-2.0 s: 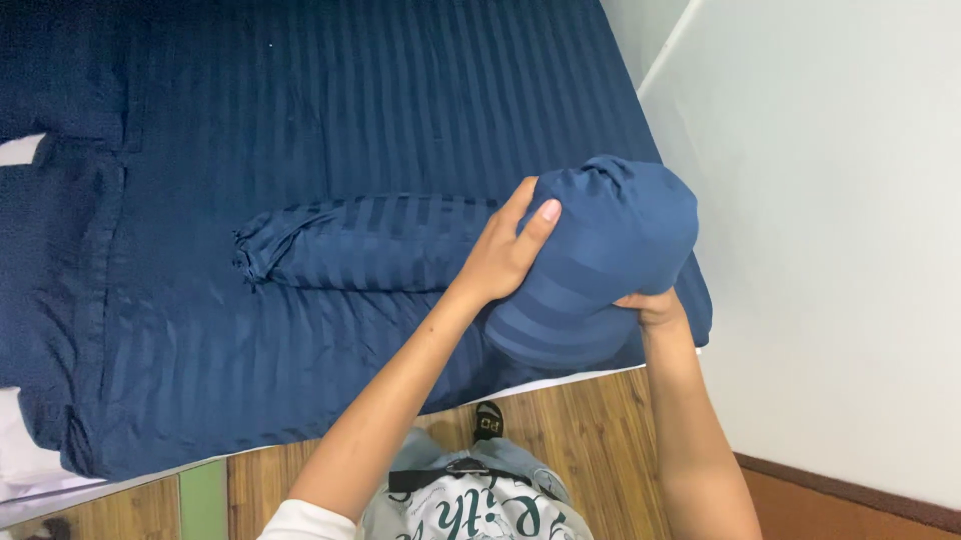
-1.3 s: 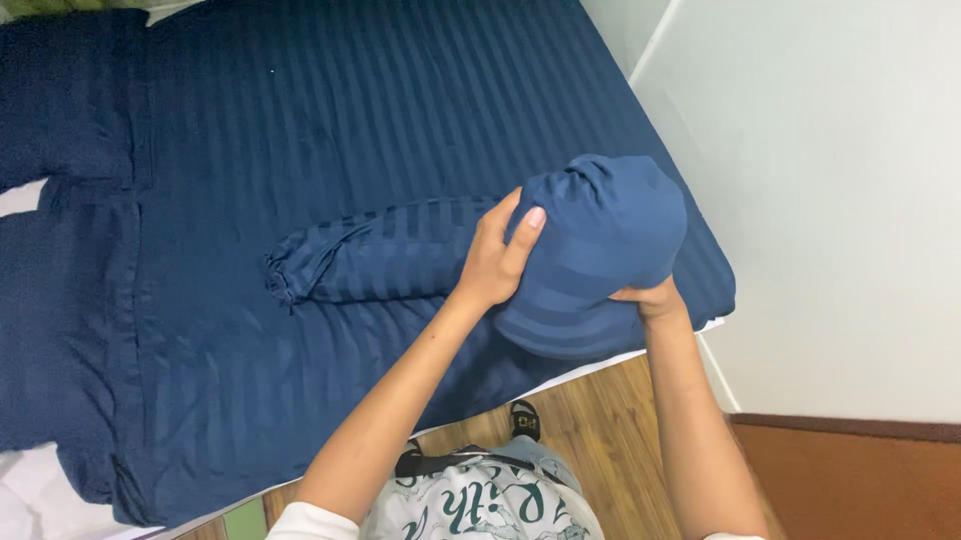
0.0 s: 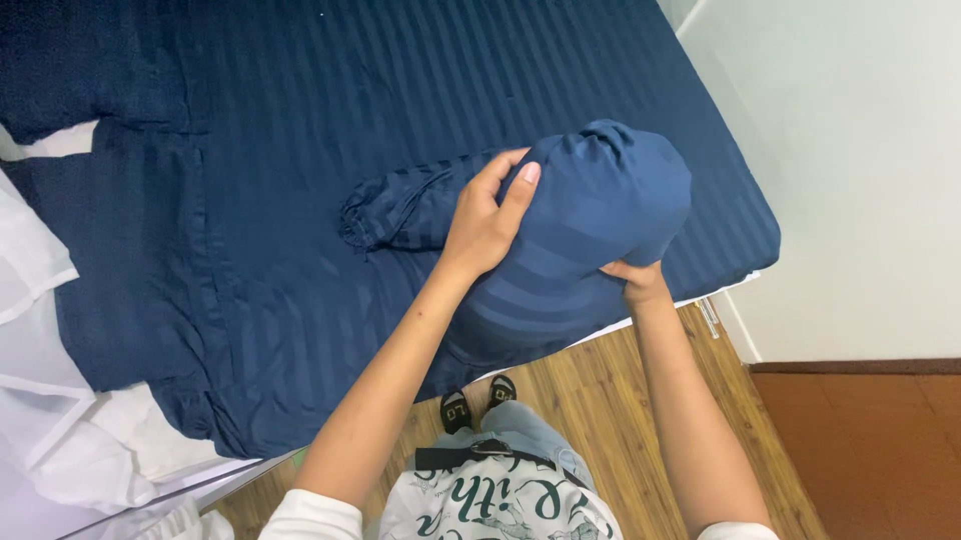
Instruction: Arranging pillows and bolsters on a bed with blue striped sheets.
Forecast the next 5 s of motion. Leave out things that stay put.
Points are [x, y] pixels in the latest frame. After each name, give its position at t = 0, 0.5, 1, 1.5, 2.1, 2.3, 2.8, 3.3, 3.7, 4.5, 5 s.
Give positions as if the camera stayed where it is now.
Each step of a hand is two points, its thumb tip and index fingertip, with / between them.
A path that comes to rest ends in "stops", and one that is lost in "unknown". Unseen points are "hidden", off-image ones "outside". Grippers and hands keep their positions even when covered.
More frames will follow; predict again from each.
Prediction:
blue striped bolster: [551, 262] [553, 252] [554, 271] [560, 298] [556, 296] [553, 293] [565, 269] [554, 241] [454, 232] [374, 178] [355, 158]
left hand: [534, 170]/[534, 163] [496, 301]/[468, 234] [505, 345]/[470, 266] [492, 346]/[480, 278] [478, 339]/[473, 277] [479, 349]/[469, 271] [487, 348]/[452, 276] [462, 336]/[436, 307] [363, 304]/[343, 274] [261, 227]/[250, 189] [245, 207]/[230, 166]
right hand: [604, 274]/[615, 216] [618, 241]/[633, 200] [627, 265]/[645, 230] [632, 312]/[653, 282] [621, 320]/[643, 294] [628, 304]/[649, 282] [650, 266]/[664, 242] [658, 201]/[643, 183] [593, 167]/[574, 152] [531, 152]/[513, 141] [523, 122]/[503, 113]

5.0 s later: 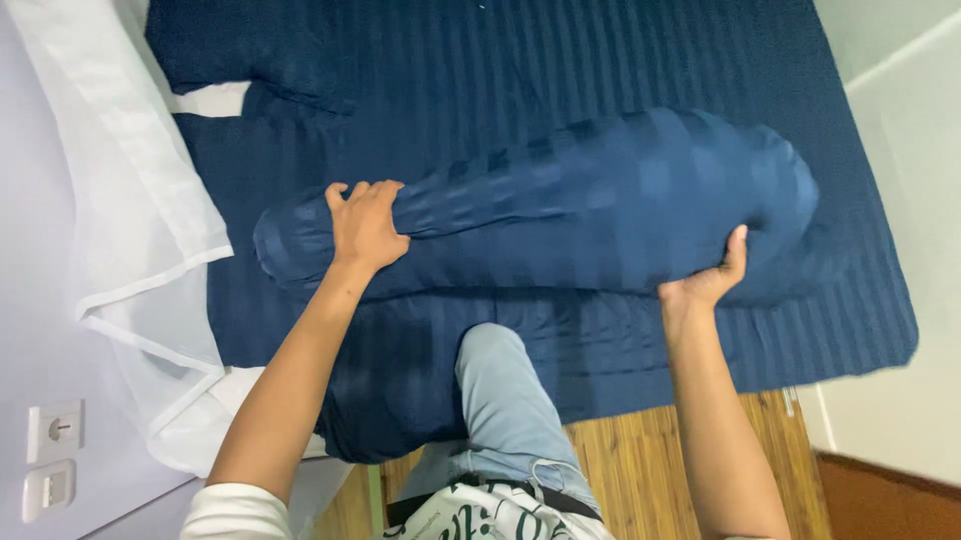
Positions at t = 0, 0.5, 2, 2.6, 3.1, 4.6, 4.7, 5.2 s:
blue striped bolster: [526, 213] [515, 125] [526, 101] [516, 98] [528, 93] [475, 90] stops
blue striped rectangular pillow: [248, 285] [248, 285] [248, 285] [248, 285] [248, 285] [348, 285] [379, 298] [397, 299]
left hand: [399, 233]/[398, 189] [392, 191]/[399, 146] [371, 154]/[332, 117] [353, 152]/[318, 125] [448, 154]/[428, 123] [374, 342]/[366, 296] [404, 349]/[394, 301] [455, 365]/[425, 326]
right hand: [743, 229]/[712, 201] [713, 195]/[687, 171] [599, 123]/[627, 93] [597, 118]/[621, 90] [537, 145]/[551, 108] [626, 280]/[625, 262] [611, 278]/[609, 262] [434, 306]/[442, 249]

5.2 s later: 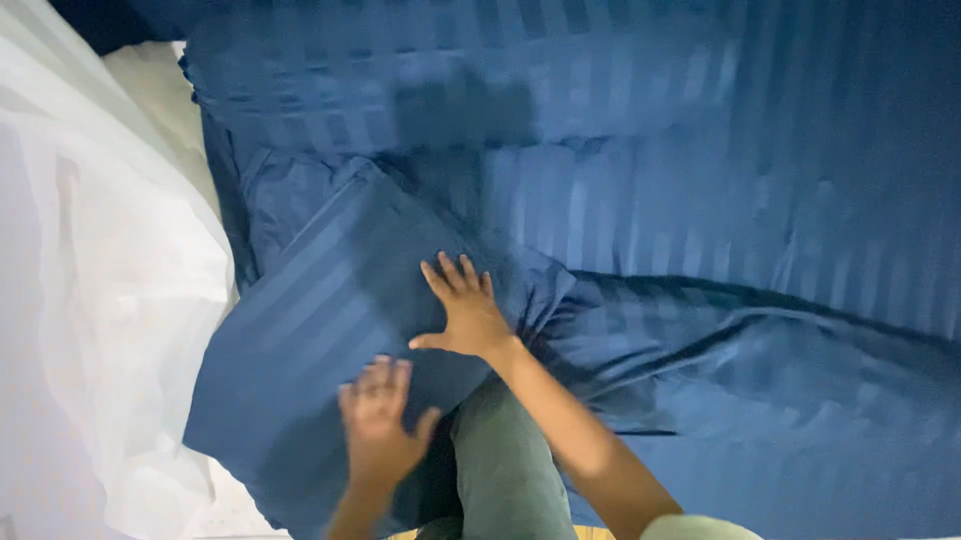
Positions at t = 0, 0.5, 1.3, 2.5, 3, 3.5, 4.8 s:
blue striped bolster with drawstring cover: [773, 368] [773, 368] [773, 368] [773, 368] [773, 368] [773, 368] outside
blue striped rectangular pillow: [360, 337] [312, 314] [321, 279] [426, 379] [540, 396] [521, 377] [435, 364]
left hand: [436, 410]/[399, 362] [279, 334]/[193, 320] [250, 278]/[200, 267] [361, 356]/[315, 319] [470, 388]/[435, 321] [468, 384]/[428, 313] [608, 276]/[598, 206]
right hand: [411, 338]/[424, 259] [367, 317]/[413, 234] [348, 309]/[402, 259] [501, 470]/[538, 444] [617, 471]/[670, 452] [541, 461]/[611, 397] [810, 333]/[868, 261]

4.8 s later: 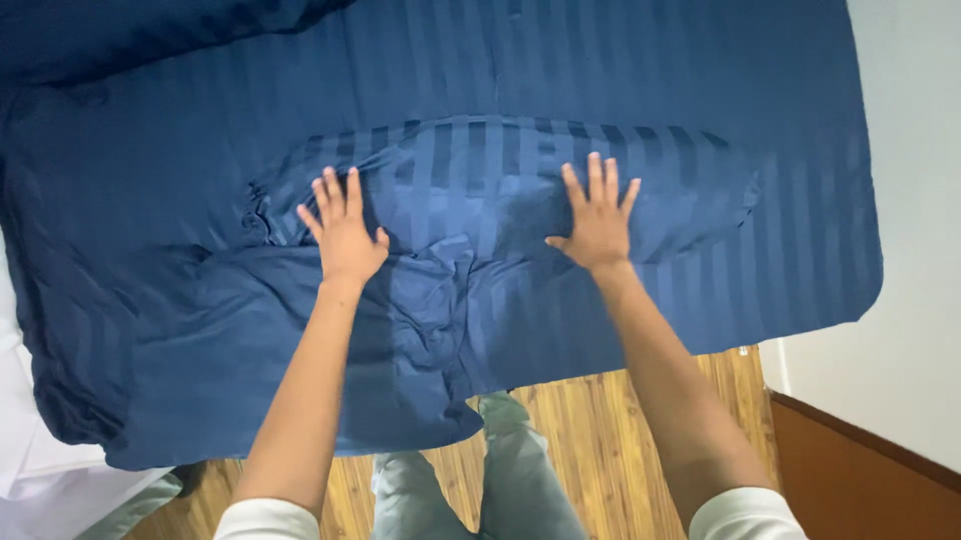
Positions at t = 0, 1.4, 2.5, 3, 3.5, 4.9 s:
blue striped bolster with drawstring cover: [503, 187] [478, 236] outside outside outside hidden
left hand: [378, 230]/[336, 168] [341, 236]/[328, 221] unknown
right hand: [550, 240]/[562, 169] [553, 319]/[561, 294] [811, 403]/[958, 262] outside unknown

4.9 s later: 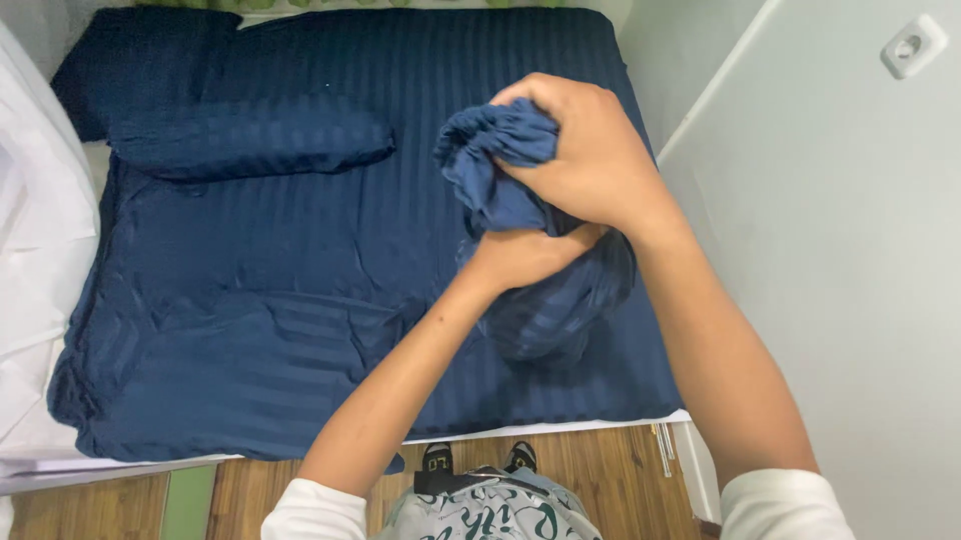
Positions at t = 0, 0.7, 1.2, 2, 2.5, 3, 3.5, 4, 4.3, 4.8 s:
blue striped bolster with drawstring cover: [548, 293] [511, 269] [496, 292] [498, 294] [493, 287] [474, 287] [459, 293] [443, 292] [439, 282] [423, 292]
left hand: [602, 226]/[594, 187] [429, 99]/[497, 93] [512, 90]/[488, 32] [474, 136]/[583, 107] [358, 109]/[444, 222] [501, 185]/[479, 133] [425, 225]/[431, 219] [398, 271]/[394, 242] [372, 304]/[366, 276] [305, 339]/[297, 325]
right hand: [500, 152]/[504, 114] [586, 140]/[623, 100] [515, 189]/[510, 119] [499, 141]/[491, 134] [522, 145]/[526, 154] [488, 171]/[498, 133] [510, 229]/[510, 216] [539, 327]/[547, 312] [541, 326]/[558, 312] [539, 326]/[544, 327]

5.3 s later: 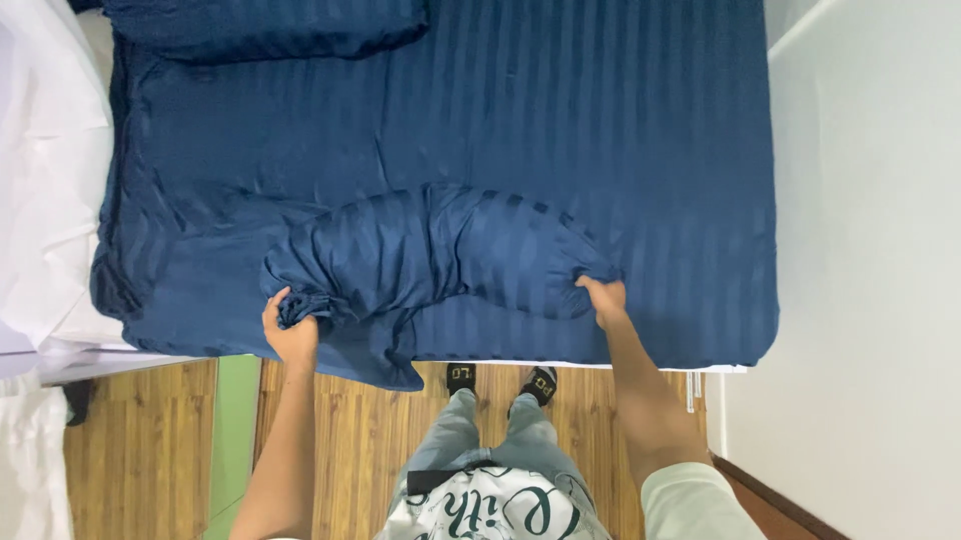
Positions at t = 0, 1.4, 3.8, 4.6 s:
blue striped bolster with drawstring cover: [443, 243] [587, 286] [684, 449] [650, 488]
left hand: [304, 311]/[286, 289] [558, 318]/[572, 279] [852, 144]/[791, 43] [802, 355]/[805, 269]
right hand: [578, 283]/[591, 283] [572, 339]/[574, 308] outside [853, 380]/outside

